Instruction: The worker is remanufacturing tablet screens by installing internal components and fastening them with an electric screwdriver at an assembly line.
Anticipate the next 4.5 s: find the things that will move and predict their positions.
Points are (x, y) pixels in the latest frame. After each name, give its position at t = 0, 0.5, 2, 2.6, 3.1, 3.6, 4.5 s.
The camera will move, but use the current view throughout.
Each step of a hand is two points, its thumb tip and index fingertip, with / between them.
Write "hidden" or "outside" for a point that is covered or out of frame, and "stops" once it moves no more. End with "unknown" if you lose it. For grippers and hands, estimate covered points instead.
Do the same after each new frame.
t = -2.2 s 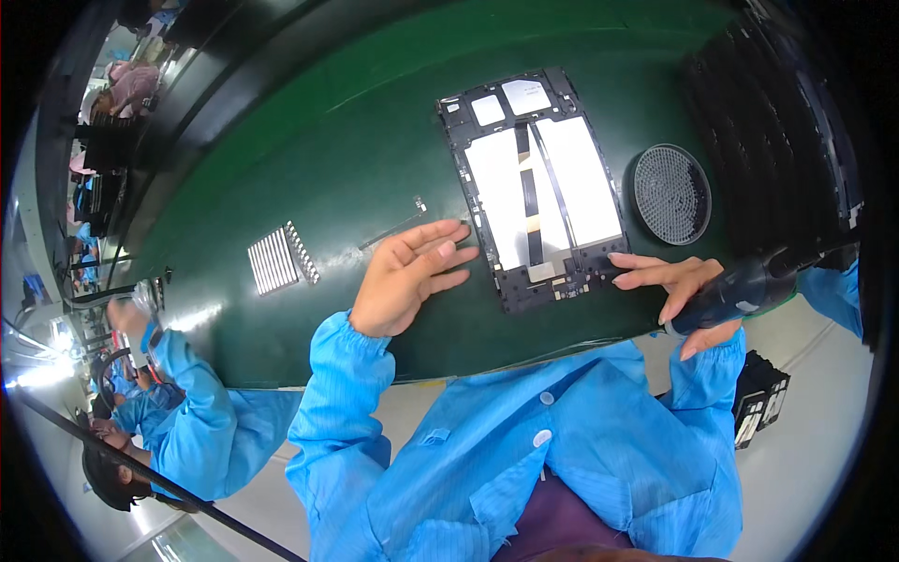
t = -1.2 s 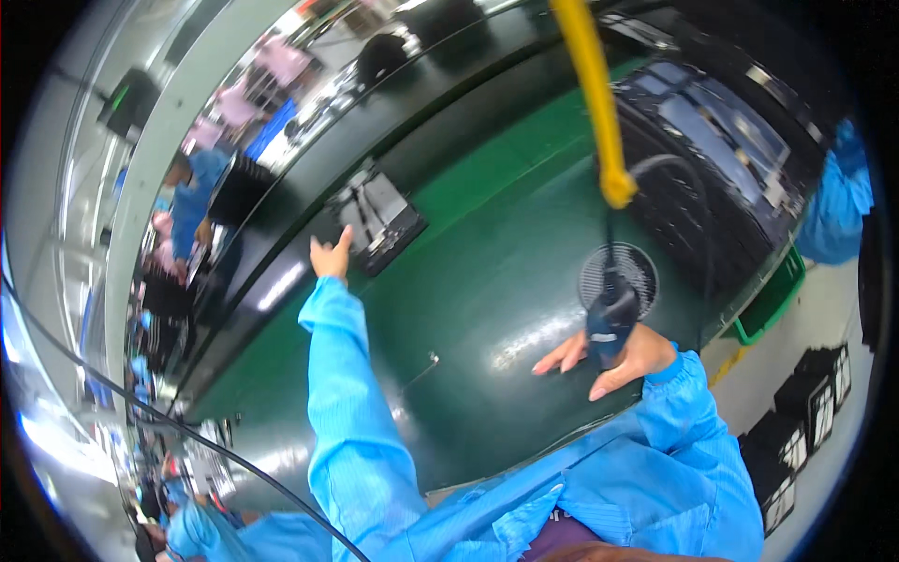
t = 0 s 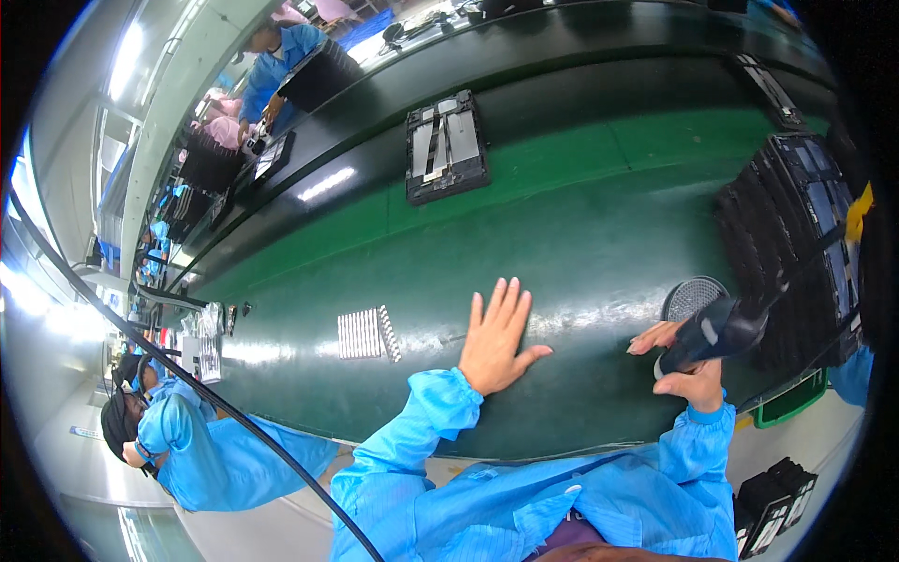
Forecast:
black electric screwdriver: (709, 337) (699, 272) (676, 204) stops
left hand: (547, 348)/(527, 294) (538, 338)/(520, 296) (497, 312)/(488, 281) (499, 313)/(490, 284) (492, 306)/(483, 280) (717, 467)/(756, 384) (532, 377)/(523, 343)
right hand: (651, 399)/(658, 343) (635, 357)/(662, 286) unknown

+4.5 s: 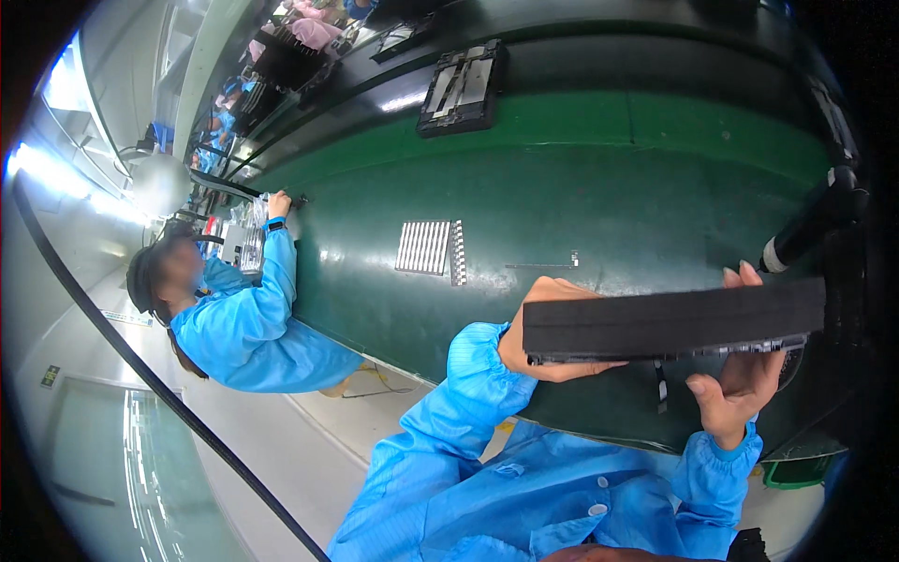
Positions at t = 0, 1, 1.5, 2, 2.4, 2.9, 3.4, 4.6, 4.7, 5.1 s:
black tablet frame with silver panels: (671, 323) (666, 315) (658, 298) (649, 290) stops
black electric screwdriver: (815, 225) (815, 225) (815, 225) (815, 225) (815, 225) (815, 225) (815, 225) (859, 283) hidden (859, 308)
small metal bracket: (575, 259) (575, 259) (575, 259) (606, 271) (642, 299) hidden hidden hidden hidden hidden
left hand: (616, 351)/(617, 310) (613, 281)/(628, 282) (570, 263)/(566, 246) (598, 278)/(601, 265) (632, 309)/(638, 292) (643, 312)/(637, 306) (561, 201)/(560, 199) (606, 226)/(605, 222) (612, 228)/(611, 223) (663, 250)/(661, 246)
right hand: (688, 390)/(769, 280) (716, 306)/(727, 269) (701, 287)/(716, 251) (683, 309)/(685, 298) (653, 315)/(654, 312) (694, 374)/(704, 373) unknown

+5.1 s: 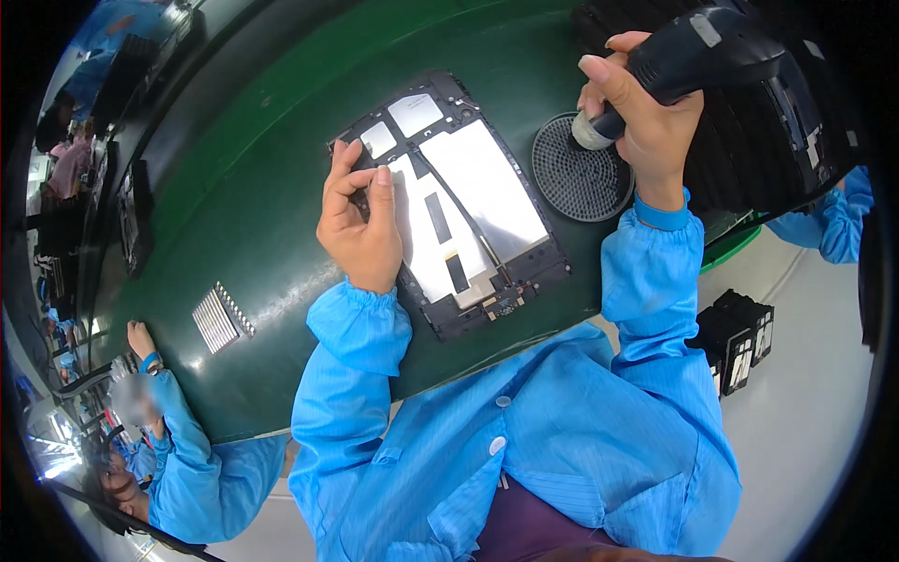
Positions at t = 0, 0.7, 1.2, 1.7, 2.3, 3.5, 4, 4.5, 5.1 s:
black electric screwdriver: (677, 67) (664, 62) (639, 77) (642, 96) (478, 126) (290, 110) (345, 108) (658, 54) (633, 47)
small metal bracket: hidden hidden hidden (367, 219) (381, 194) (387, 195) hidden hidden hidden
left hand: (382, 174)/(377, 173) (386, 189)/(381, 183) (316, 222)/(322, 210) (354, 215)/(359, 209) (376, 200)/(374, 198) (382, 196)/(378, 199) (371, 195)/(372, 200) (367, 205)/(359, 209) (358, 214)/(356, 217)
right hand: (594, 70)/(609, 40) (568, 74)/(586, 52) (575, 67)/(589, 42) (585, 77)/(597, 32) (429, 131)/(426, 48) (270, 190)/(267, 146) (289, 212)/(275, 176) (581, 51)/(595, 32) (547, 60)/(565, 38)

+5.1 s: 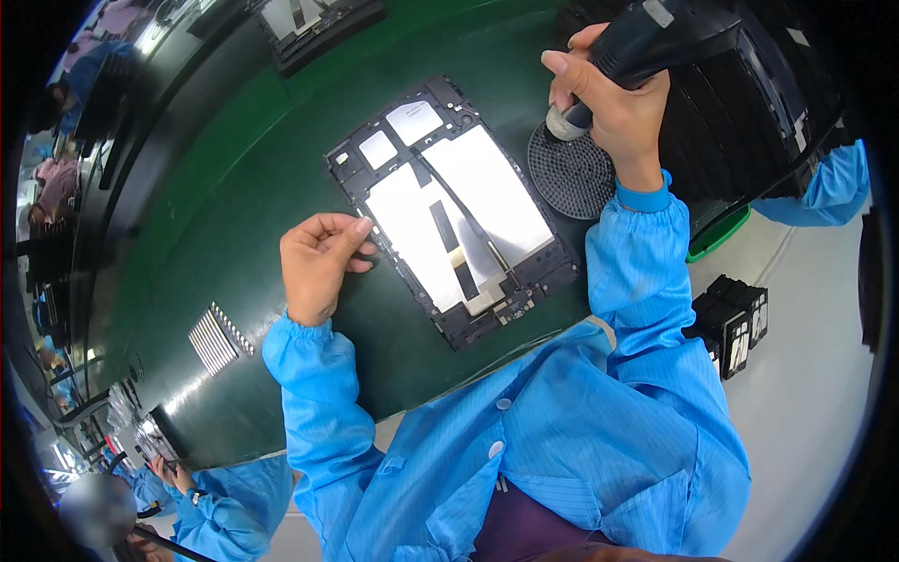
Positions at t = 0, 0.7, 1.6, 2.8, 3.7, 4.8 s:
black tablet frame with silver panels: (451, 212) (451, 212) (451, 212) (455, 178) (783, 68) (757, 49)
black tablet frame with silver panels: (317, 25) (317, 25) (317, 25) (317, 25) (317, 25) (207, 83)
black electric screwdriver: (639, 53) (344, 64) (340, 86) (754, 301) (667, 372) (536, 160)
left hand: (364, 222)/(362, 224) (407, 233)/(397, 236) (413, 232)/(403, 234) (384, 241)/(398, 230) (793, 94)/(773, 107) (271, 142)/(264, 116)
right hand: (556, 65)/(573, 43) (285, 169)/(277, 128) (287, 201)/(280, 173) (697, 369)/(679, 359) (663, 453)/(635, 450) (471, 245)/(461, 163)

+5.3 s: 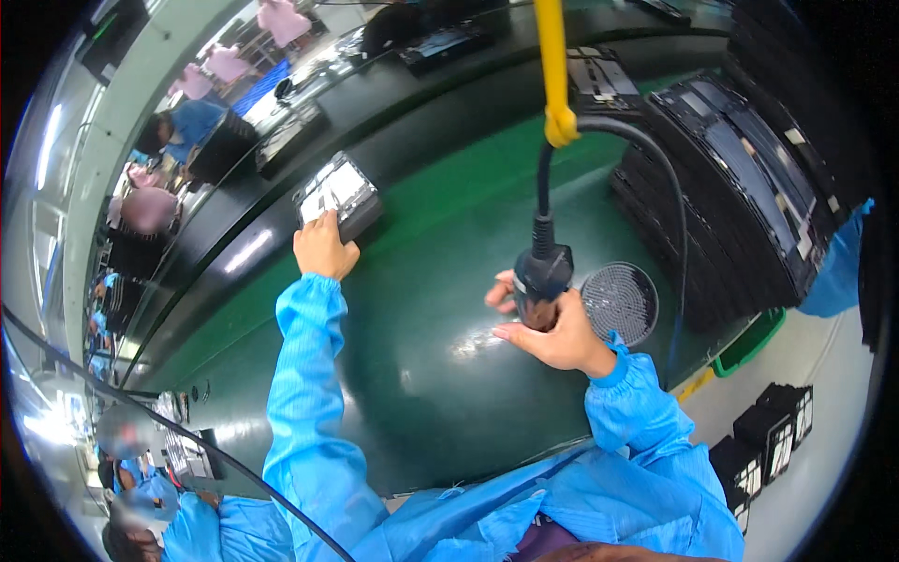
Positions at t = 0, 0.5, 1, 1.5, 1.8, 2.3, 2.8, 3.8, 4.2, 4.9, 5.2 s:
black tablet frame with silver panels: (339, 200) (466, 301) (491, 331) stops
black electric screwdriver: (541, 285) (677, 224) (676, 229) (659, 231) (655, 243) (660, 246) (647, 268) (644, 278) (650, 277) (642, 278) (630, 289)
narrow strip of metal brackets: (321, 388) (321, 388) (321, 388) (321, 388) (321, 388) (321, 388) (340, 381) (389, 355) (413, 355) (403, 352) (403, 352)
left hand: (347, 243)/(337, 219) (464, 376)/(460, 345) (540, 417)/(528, 354) (521, 431)/(528, 372) (481, 444)/(460, 364) (503, 431)/(463, 365) (405, 398)/(365, 385) (375, 380)/(359, 371) (390, 379)/(382, 376) (464, 407)/(460, 403) (437, 378)/(442, 362)
right hand: (497, 326)/(503, 286) (602, 271)/(619, 202) (622, 243)/(636, 215) (609, 246)/(621, 222) (609, 266)/(630, 242) (673, 237)/(663, 240) (646, 250)/(648, 268) (635, 276)/(636, 238) (639, 273)/(636, 235) (617, 278)/(621, 233) (601, 291)/(607, 243)

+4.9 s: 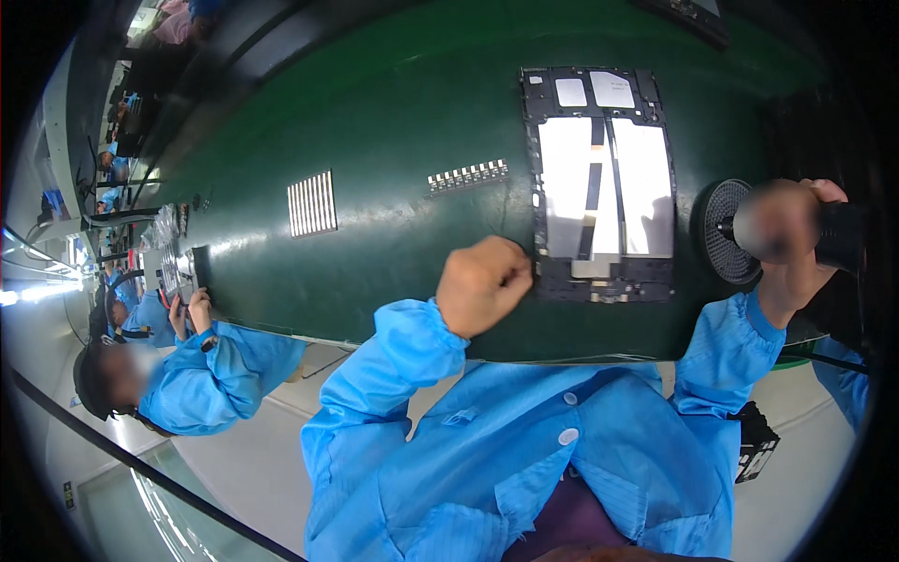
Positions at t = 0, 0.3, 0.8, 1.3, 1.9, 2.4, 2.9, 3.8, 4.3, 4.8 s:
black electric screwdriver: (808, 232) (805, 237) (788, 190) (685, 65) (631, 53) (645, 61) (844, 214) (817, 180) (832, 183) (680, 55)
left hand: (522, 268)/(520, 261) (505, 220)/(519, 202) (565, 167)/(567, 160) (572, 161)/(568, 152) (570, 157)/(561, 155) (555, 145)/(557, 146) (549, 160)/(512, 89) (540, 156)/(521, 98) (567, 155)/(565, 94) (583, 149)/(576, 99)
right hand: (787, 212)/(804, 170) (779, 216)/(800, 169) (709, 168)/(733, 95) (563, 94)/(576, 38) (523, 82)/(551, 44) (499, 121)/(515, 79) (799, 177)/(807, 159) (765, 147)/(777, 136) (785, 148)/(798, 105) (571, 89)/(586, 45)

